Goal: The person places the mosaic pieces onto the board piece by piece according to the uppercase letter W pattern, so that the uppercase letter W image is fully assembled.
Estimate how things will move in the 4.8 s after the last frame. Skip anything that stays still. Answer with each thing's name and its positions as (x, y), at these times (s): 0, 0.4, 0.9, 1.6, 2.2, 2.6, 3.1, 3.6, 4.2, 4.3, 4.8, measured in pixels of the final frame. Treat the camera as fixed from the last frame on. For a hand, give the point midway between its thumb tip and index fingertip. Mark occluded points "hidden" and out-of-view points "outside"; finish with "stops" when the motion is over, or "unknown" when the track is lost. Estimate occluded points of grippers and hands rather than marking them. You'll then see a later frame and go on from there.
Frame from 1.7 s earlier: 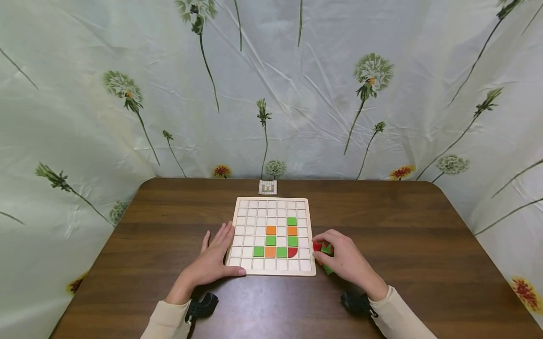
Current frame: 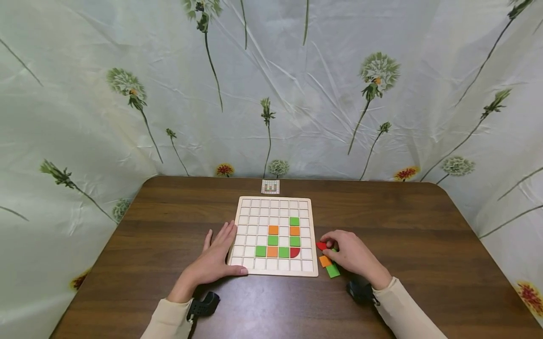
red quarter-circle tile: (322, 246) (321, 245) (321, 243) (300, 242) (275, 246) (263, 248) (253, 246) stops
right hand: (320, 250) (320, 250) (319, 247) (299, 248) (272, 251) (260, 251) (250, 250) stops

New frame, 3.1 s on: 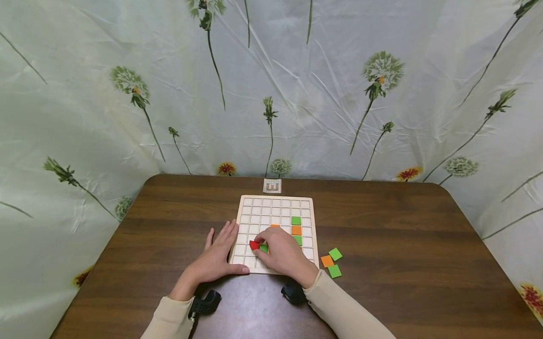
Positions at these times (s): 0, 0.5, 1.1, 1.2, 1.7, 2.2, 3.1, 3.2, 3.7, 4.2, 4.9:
right hand: (251, 249) (248, 249) (250, 251) (249, 251) (251, 250) (272, 247) (328, 244) (329, 245) (335, 252) stops

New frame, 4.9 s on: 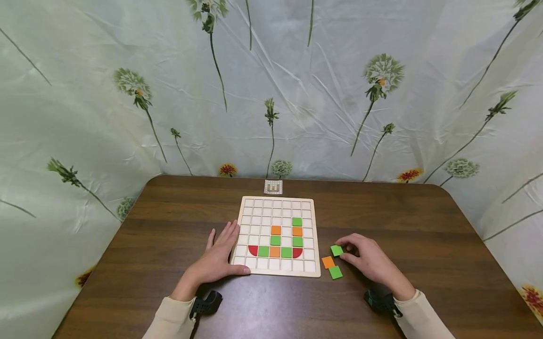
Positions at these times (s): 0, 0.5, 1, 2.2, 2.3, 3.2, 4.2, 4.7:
green square tile: (337, 250) (329, 246) (316, 243) (276, 241) (272, 241) (257, 239) stops
right hand: (336, 252) (329, 249) (316, 247) (274, 245) (271, 245) (254, 242) stops

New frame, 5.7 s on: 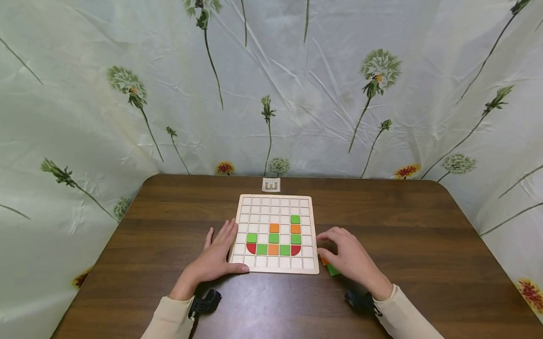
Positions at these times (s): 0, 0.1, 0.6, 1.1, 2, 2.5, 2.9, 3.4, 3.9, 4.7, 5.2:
orange square tile: (324, 262) (324, 262) (326, 259) (327, 256) (329, 257) (328, 253) (318, 245) (289, 242) (269, 235) (255, 227) (253, 227)
right hand: (314, 248) (318, 250) (324, 256) (327, 254) (328, 258) (325, 255) (315, 248) (287, 246) (266, 236) (252, 228) (250, 228)

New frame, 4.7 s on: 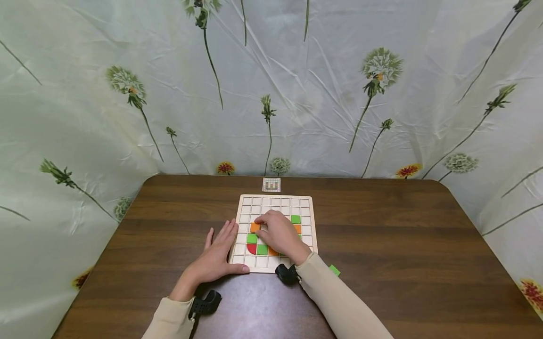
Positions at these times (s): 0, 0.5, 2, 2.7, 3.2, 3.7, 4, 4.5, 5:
right hand: (252, 229) (251, 228) (250, 235) (268, 234) (302, 244) (323, 257) (328, 264) (333, 272) (332, 275)

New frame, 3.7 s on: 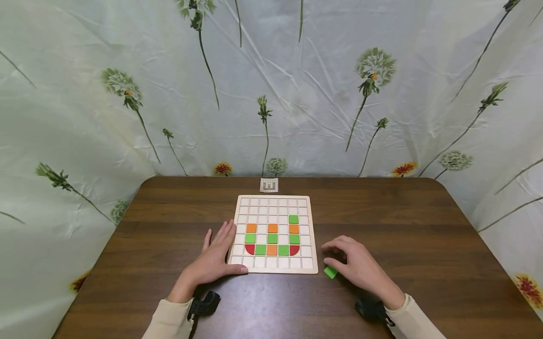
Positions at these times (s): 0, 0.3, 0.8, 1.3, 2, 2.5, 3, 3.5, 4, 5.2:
green square tile: (331, 271) (331, 271) (331, 271) (331, 272) (329, 266) (320, 257) (306, 245) (291, 235) (276, 230) (255, 219)
right hand: (321, 256) (325, 263) (330, 270) (329, 273) (329, 268) (320, 260) (306, 248) (291, 239) (275, 233) (253, 220)

